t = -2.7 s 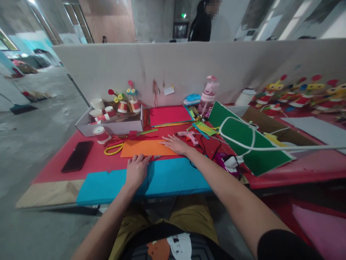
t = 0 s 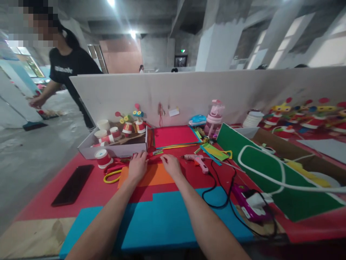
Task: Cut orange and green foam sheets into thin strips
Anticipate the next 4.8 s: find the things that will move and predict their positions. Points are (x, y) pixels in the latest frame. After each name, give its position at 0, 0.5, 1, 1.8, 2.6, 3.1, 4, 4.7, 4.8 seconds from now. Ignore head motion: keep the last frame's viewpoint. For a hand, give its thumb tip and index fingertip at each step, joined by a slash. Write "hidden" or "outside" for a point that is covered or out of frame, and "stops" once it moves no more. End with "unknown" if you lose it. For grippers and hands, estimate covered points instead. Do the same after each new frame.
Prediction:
orange foam sheet: (150, 175) (147, 175) (150, 175) (151, 174) (152, 174) (151, 174) (153, 152) (155, 161) (156, 161)
left hand: (147, 159)/(148, 156) (128, 160)/(130, 155) (146, 178)/(147, 167) (146, 178)/(143, 167) (147, 178)/(147, 167) (148, 178)/(147, 167) (144, 155)/(145, 156) (148, 157)/(147, 151) (147, 158)/(147, 151)
right hand: (162, 157)/(159, 158) (161, 162)/(159, 163) (156, 180)/(156, 162) (156, 180)/(155, 161) (156, 180)/(155, 162) (156, 180)/(155, 162) (173, 146)/(167, 145) (160, 154)/(160, 153) (160, 154)/(160, 154)

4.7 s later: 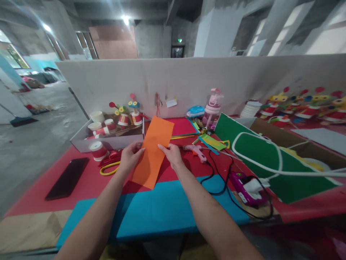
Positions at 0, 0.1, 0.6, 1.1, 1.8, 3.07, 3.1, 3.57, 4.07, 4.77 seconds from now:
orange foam sheet: (153, 152) (153, 151) (148, 152) (147, 158) (150, 166) (129, 146) (129, 146) (113, 145) (122, 149) (150, 171)
orange foam sheet: hidden hidden hidden (158, 173) (160, 179) (165, 140) (165, 139) (170, 137) (170, 133) (169, 129)
left hand: (145, 148)/(144, 142) (144, 148)/(144, 142) (143, 147)/(141, 148) (143, 148)/(143, 147) (149, 155)/(147, 156) (117, 135)/(114, 136) (116, 135)/(114, 136) (101, 136)/(100, 137) (110, 138)/(110, 137) (148, 163)/(148, 161)
right hand: (158, 145)/(158, 144) (158, 145)/(158, 145) (162, 141)/(159, 141) (160, 143)/(158, 144) (176, 138)/(173, 137) (168, 138)/(172, 140) (167, 138)/(171, 140) (168, 139)/(174, 143) unknown

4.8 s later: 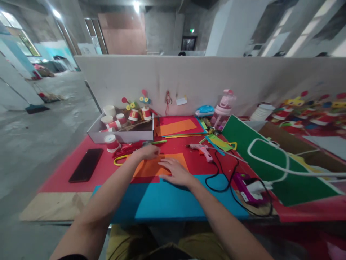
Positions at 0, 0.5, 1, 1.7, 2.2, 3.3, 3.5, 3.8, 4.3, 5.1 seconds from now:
left hand: (157, 158)/(158, 156) (152, 172)/(156, 168) (144, 165)/(146, 166) (138, 163)/(133, 169) (136, 165)/(135, 167) (135, 165)/(134, 166) (135, 165)/(135, 163) (141, 166)/(156, 163) (142, 169)/(157, 168) (147, 167)/(157, 160)
right hand: (160, 175)/(157, 164) (159, 179)/(158, 165) (175, 164)/(176, 167) (183, 162)/(185, 163) (184, 163)/(185, 163) (184, 162)/(185, 162) (184, 162)/(185, 160) (184, 162)/(184, 153) (169, 170)/(164, 158) (171, 176)/(171, 161)

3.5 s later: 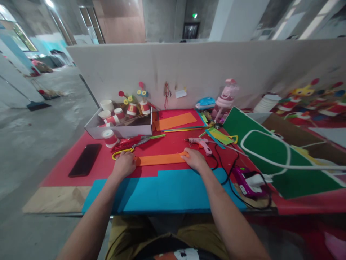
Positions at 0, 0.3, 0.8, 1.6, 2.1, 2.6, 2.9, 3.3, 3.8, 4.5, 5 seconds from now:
orange foam sheet: (159, 160) (163, 159) (161, 158) (161, 159) (161, 133) (166, 142) (164, 147) (162, 152) (165, 153) (156, 146) (156, 149)
left hand: (133, 160)/(133, 158) (139, 161)/(154, 157) (140, 164)/(155, 162) (144, 162)/(154, 154) (153, 143)/(151, 143) (165, 148)/(160, 154) (157, 138)/(157, 150) (163, 153)/(160, 156) (165, 157)/(160, 161) (152, 150)/(146, 153) (158, 149)/(158, 152)
right hand: (182, 156)/(184, 154) (182, 156)/(183, 147) (166, 164)/(161, 153) (169, 170)/(169, 155) (181, 137)/(180, 130) (172, 132)/(162, 133) (167, 135)/(163, 133) (175, 131)/(168, 130) (177, 130)/(171, 132) (161, 145)/(161, 150) (161, 143)/(163, 150)

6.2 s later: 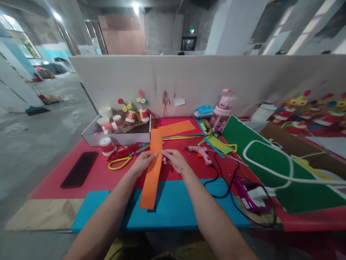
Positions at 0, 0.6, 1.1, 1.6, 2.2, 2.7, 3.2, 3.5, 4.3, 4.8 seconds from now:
orange foam sheet: (154, 166) (157, 168) (157, 172) (155, 175) (157, 181) (162, 177) (147, 162) (148, 173) (158, 167) (160, 166)
left hand: (161, 153)/(162, 158) (160, 153)/(162, 157) (161, 155)/(162, 158) (161, 155)/(162, 158) (163, 158)/(164, 160) (166, 164)/(165, 164) (146, 159)/(147, 161) (152, 164)/(156, 160) (146, 174)/(149, 175) (139, 168)/(134, 170)
right hand: (161, 151)/(161, 155) (159, 151)/(160, 155) (160, 152)/(161, 155) (160, 151)/(160, 154) (162, 149)/(161, 151) (167, 146)/(166, 148) (177, 144)/(181, 145) (162, 170)/(159, 161) (175, 173)/(173, 174) (180, 168)/(184, 169)

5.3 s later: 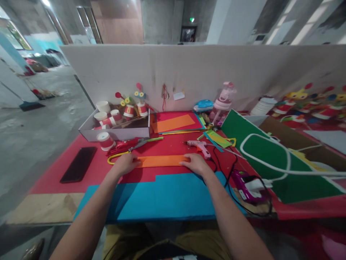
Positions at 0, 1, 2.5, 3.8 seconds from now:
left hand: (139, 161)/(135, 165) (138, 158)/(136, 161) (141, 160)/(156, 158) (141, 160)/(154, 157)
right hand: (181, 162)/(183, 161) (181, 159)/(183, 158) (180, 159)/(174, 156) (153, 161)/(153, 151)

